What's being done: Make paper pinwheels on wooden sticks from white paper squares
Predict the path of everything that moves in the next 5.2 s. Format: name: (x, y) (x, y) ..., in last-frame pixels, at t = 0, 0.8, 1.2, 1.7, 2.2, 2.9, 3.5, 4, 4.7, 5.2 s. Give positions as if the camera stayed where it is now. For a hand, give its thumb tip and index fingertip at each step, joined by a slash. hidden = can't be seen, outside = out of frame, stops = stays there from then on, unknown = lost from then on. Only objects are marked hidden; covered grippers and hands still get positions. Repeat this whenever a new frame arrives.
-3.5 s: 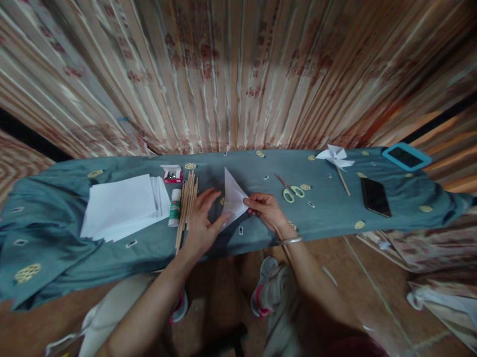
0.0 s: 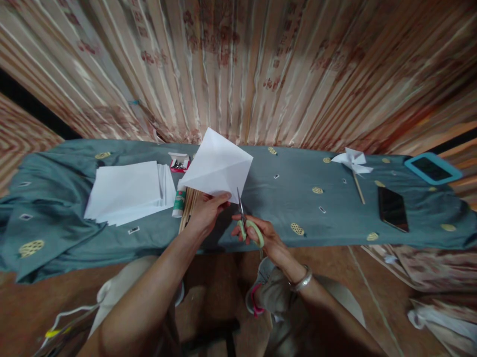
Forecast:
creased white paper square: (218, 167) (221, 169) (222, 166) (221, 166) (225, 173) (232, 176) (233, 176) (233, 178) (244, 201) (253, 186)
scissors with pale green handles: (245, 221) (246, 220) (245, 220) (244, 222) (244, 220) (247, 217) (247, 216) (247, 216) (296, 193) (285, 190)
left hand: (235, 194)/(226, 190) (236, 196)/(228, 192) (236, 196)/(228, 192) (235, 195)/(227, 189) (235, 194)/(226, 188) (241, 198)/(233, 192) (241, 199)/(234, 194) (242, 199)/(234, 194) (239, 220)/(237, 209) (231, 196)/(241, 194)
right hand: (246, 227)/(232, 220) (244, 228)/(233, 220) (243, 230)/(233, 221) (240, 231)/(234, 224) (238, 230)/(232, 222) (238, 226)/(238, 228) (240, 224)/(243, 230) (239, 223)/(237, 226) (282, 199)/(284, 189) (270, 191)/(273, 189)

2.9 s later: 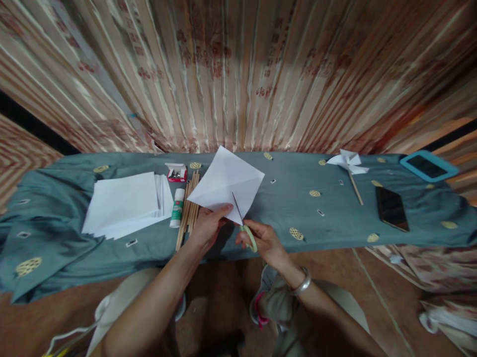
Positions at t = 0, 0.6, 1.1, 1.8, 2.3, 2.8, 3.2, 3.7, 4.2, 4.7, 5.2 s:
creased white paper square: (227, 184) (228, 185) (229, 187) (241, 209) (249, 194) (222, 184) (199, 175) (209, 178) stops
scissors with pale green handles: (244, 225) (244, 224) (244, 225) (292, 198) (281, 196) (252, 200) (240, 233) stops
left hand: (237, 207)/(229, 201) (238, 208)/(231, 202) (238, 207)/(231, 202) (236, 228)/(235, 217) (226, 205)/(238, 203) unknown
right hand: (236, 235)/(236, 237) (237, 233)/(241, 238) (236, 232)/(235, 235) (278, 205)/(281, 195) (266, 198)/(269, 196) (246, 199)/(240, 204) (232, 239)/(229, 235) (232, 236)/(228, 236) (231, 236)/(228, 237) (231, 237)/(228, 236) (230, 241)/(228, 237)

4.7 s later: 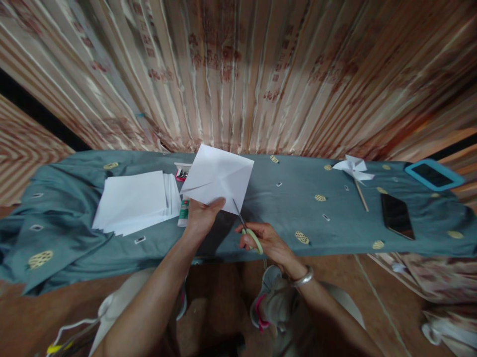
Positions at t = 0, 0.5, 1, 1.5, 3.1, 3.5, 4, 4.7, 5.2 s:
creased white paper square: (218, 178) (219, 178) (219, 179) (226, 183) hidden (231, 190) (218, 182) (250, 198) (229, 188)
scissors with pale green handles: (246, 229) (247, 230) (246, 229) (247, 227) (249, 226) (249, 226) (278, 228) (286, 203) (268, 205)
right hand: (240, 237)/(235, 236) (239, 241)/(236, 237) (240, 241)/(236, 237) (240, 240)/(236, 235) (240, 237)/(238, 234) (240, 235)/(238, 235) (278, 231)/(267, 232) (272, 205)/(274, 202) (261, 204)/(255, 209)

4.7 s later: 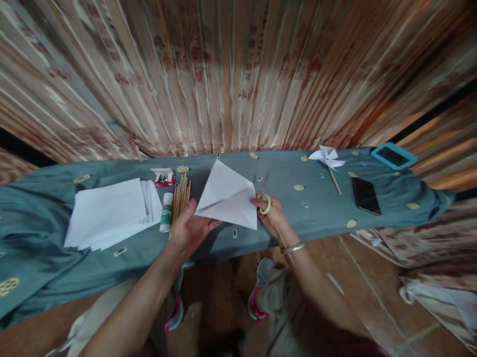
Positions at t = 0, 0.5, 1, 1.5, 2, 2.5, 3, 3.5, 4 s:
creased white paper square: (227, 196) (208, 189) (196, 183) (201, 184) (199, 184) (198, 183) (197, 183) (206, 187) (205, 187)
scissors with pale green handles: (263, 196) (246, 200) (234, 235) (233, 233) (231, 232) stops
left hand: (200, 200)/(214, 197) (195, 192)/(201, 185) (182, 188)/(191, 182) (186, 189)/(196, 184) (185, 190)/(195, 184) (183, 190)/(194, 184) (182, 190)/(191, 183) (192, 193)/(198, 187) (191, 193)/(198, 187)
right hand: (249, 200)/(252, 197) (238, 201)/(235, 206) (227, 244)/(222, 242) (225, 243)/(222, 239) (223, 241)/(220, 240) (222, 243)/(221, 242) (220, 244)/(222, 242) (222, 241)/(222, 239) (220, 241)/(222, 238)

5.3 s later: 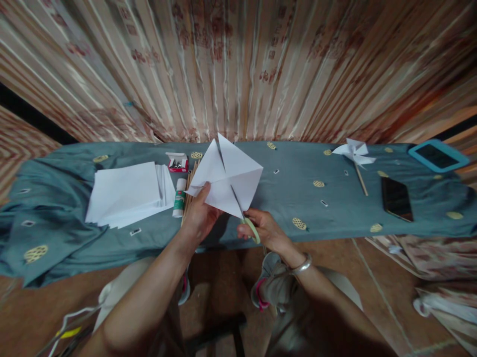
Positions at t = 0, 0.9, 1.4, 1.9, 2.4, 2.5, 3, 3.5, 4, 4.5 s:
creased white paper square: (227, 178) (226, 180) (223, 178) (211, 172) (240, 209) (237, 207) (230, 181) (195, 173) (203, 175) (203, 175)
scissors with pale green handles: (245, 218) (245, 217) (243, 219) (256, 225) (275, 199) (271, 201) (260, 190) (240, 216) (239, 223) (237, 221)
left hand: (211, 183)/(217, 177) (212, 185)/(218, 180) (208, 183)/(214, 176) (196, 178)/(200, 168) (223, 198)/(225, 198) (221, 194)/(225, 194) (219, 188)/(227, 178) (185, 173)/(188, 165) (191, 176)/(195, 168) (194, 177)/(198, 171)
right hand: (235, 231)/(237, 225) (234, 229)/(236, 227) (233, 230)/(235, 228) (251, 234)/(249, 230) (263, 209)/(261, 203) (258, 210)/(256, 204) (244, 191)/(247, 188) (234, 216)/(228, 222) (233, 228)/(225, 231) (231, 228)/(225, 232)

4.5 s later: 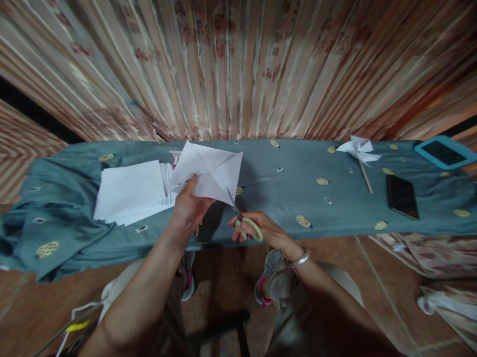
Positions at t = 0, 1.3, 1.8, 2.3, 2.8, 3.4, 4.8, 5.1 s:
creased white paper square: (208, 173) (210, 173) (212, 174) (217, 176) (221, 176) (221, 177) (225, 180) (225, 182)
left hand: (199, 174)/(203, 169) (200, 178)/(205, 172) (203, 179)/(207, 174) (209, 182)/(214, 180) (214, 181)/(218, 180) (221, 190)/(220, 179) (223, 195)/(221, 186) (224, 196)/(221, 187)
right hand: (237, 224)/(229, 228) (236, 228)/(231, 228) (236, 231)/(233, 229) (234, 230)/(233, 228) (236, 225)/(234, 226) (238, 226)/(235, 226) (235, 226)/(242, 224) (236, 226)/(241, 225)

